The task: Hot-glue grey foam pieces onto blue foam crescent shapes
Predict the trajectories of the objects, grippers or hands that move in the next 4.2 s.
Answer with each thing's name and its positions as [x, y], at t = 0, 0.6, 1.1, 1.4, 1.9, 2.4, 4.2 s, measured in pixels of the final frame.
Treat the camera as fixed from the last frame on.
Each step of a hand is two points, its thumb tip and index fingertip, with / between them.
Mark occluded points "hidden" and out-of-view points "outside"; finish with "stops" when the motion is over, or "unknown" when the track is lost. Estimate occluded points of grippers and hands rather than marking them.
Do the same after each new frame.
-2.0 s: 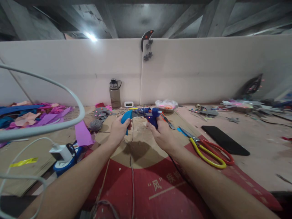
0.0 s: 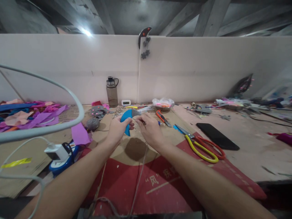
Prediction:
blue foam crescent with grey covering: [128, 114] [132, 118] [131, 117] [132, 119] [134, 121] [134, 122] [139, 124]
left hand: [133, 118]/[131, 119] [136, 123]/[135, 124] [134, 122]/[134, 123] [135, 124]/[135, 126] [137, 126]/[136, 128] [137, 126]/[135, 129] [142, 129]/[138, 130]
right hand: [138, 119]/[135, 122] [139, 118]/[140, 124] [141, 121]/[139, 124] [139, 120]/[139, 124] [140, 119]/[142, 123] [140, 119]/[143, 123] [146, 118]/[149, 123]

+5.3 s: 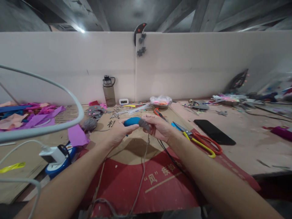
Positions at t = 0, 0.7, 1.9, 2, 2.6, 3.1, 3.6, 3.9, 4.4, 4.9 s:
blue foam crescent with grey covering: [135, 121] [134, 121] [133, 121] [133, 121] [133, 121] [133, 119] [132, 121] [136, 118] [131, 116] [126, 114]
left hand: [139, 125]/[135, 126] [139, 126]/[135, 127] [139, 126]/[135, 127] [139, 126]/[134, 128] [139, 125]/[134, 129] [138, 123]/[132, 127] [139, 124]/[136, 125] [127, 112]/[129, 120] [135, 122]/[132, 124] [133, 119]/[131, 121]
right hand: [143, 118]/[144, 120] [142, 123]/[143, 119] [140, 119]/[145, 125] [140, 119]/[144, 125] [140, 119]/[144, 124] [142, 116]/[142, 121] [139, 120]/[141, 124] [142, 121]/[140, 123] [137, 129]/[134, 129] [136, 130]/[131, 125]

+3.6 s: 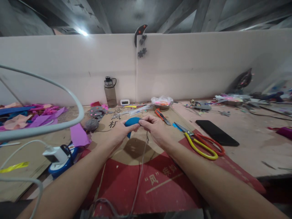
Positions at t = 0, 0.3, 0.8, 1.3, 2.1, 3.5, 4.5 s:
blue foam crescent with grey covering: [133, 121] [137, 118] [132, 117] [128, 114] [120, 114] [114, 114] [115, 114]
dark blue hot glue gun: hidden hidden [155, 122] [155, 122] [155, 122] [144, 112] [140, 117]
grey yarn strand: [142, 162] [145, 161] [145, 163] [145, 164] [144, 165] [130, 165] [130, 165]
left hand: [140, 124]/[138, 126] [128, 112]/[130, 121] [136, 123]/[133, 124] [134, 119]/[132, 121] [128, 115]/[126, 115] [121, 114]/[119, 117] [121, 115]/[120, 116]
right hand: [140, 121]/[142, 124] [143, 121]/[141, 123] [138, 129]/[135, 130] [137, 131]/[132, 126] [135, 129]/[134, 127] [145, 121]/[143, 119] [141, 124]/[140, 120]

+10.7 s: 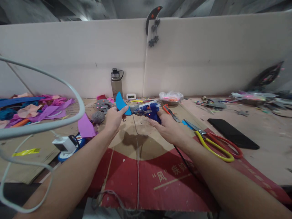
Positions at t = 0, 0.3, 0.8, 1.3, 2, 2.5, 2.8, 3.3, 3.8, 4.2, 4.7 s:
blue foam crescent with grey covering: [122, 105] [121, 105] [121, 106] [121, 107] [126, 108] [128, 108] [134, 112] [137, 113] [140, 114] stops
dark blue hot glue gun: [151, 110] [151, 110] [156, 109] [164, 110] [167, 119] [167, 119] [167, 119] hidden hidden hidden hidden
grey yarn strand: [138, 161] [138, 161] [138, 161] [138, 161] [138, 158] [148, 161] [150, 160] [153, 160] [155, 159] stops
right hand: [150, 118]/[148, 115] [150, 118]/[148, 114] [152, 115]/[151, 117] [163, 110]/[162, 115] [134, 123]/[140, 118] [142, 121]/[141, 123] [143, 118]/[143, 120] [145, 118]/[146, 120] [147, 116]/[148, 120] [148, 116]/[149, 119] [149, 116]/[151, 120]

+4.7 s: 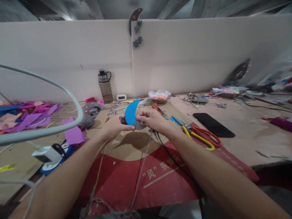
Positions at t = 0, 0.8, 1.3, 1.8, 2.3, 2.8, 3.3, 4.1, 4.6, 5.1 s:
blue foam crescent with grey covering: [130, 115] [131, 115] [131, 114] [133, 112] [133, 110] [134, 107] [138, 112] [93, 107] [94, 108] [121, 116]
left hand: [136, 129]/[136, 121] [136, 130]/[137, 117] [133, 126]/[133, 114] [134, 121]/[133, 124] [132, 122]/[133, 124] [130, 119]/[130, 123] [132, 113]/[131, 114] [93, 100]/[94, 100] [93, 102]/[94, 102] [125, 111]/[125, 113]
right hand: [136, 117]/[140, 121] [136, 119]/[142, 124] [136, 117]/[142, 122] [136, 115]/[142, 121] [136, 115]/[139, 116] [139, 115]/[139, 103] [141, 109]/[137, 111] [151, 99]/[147, 103] [165, 89]/[155, 93] [129, 121]/[132, 112]

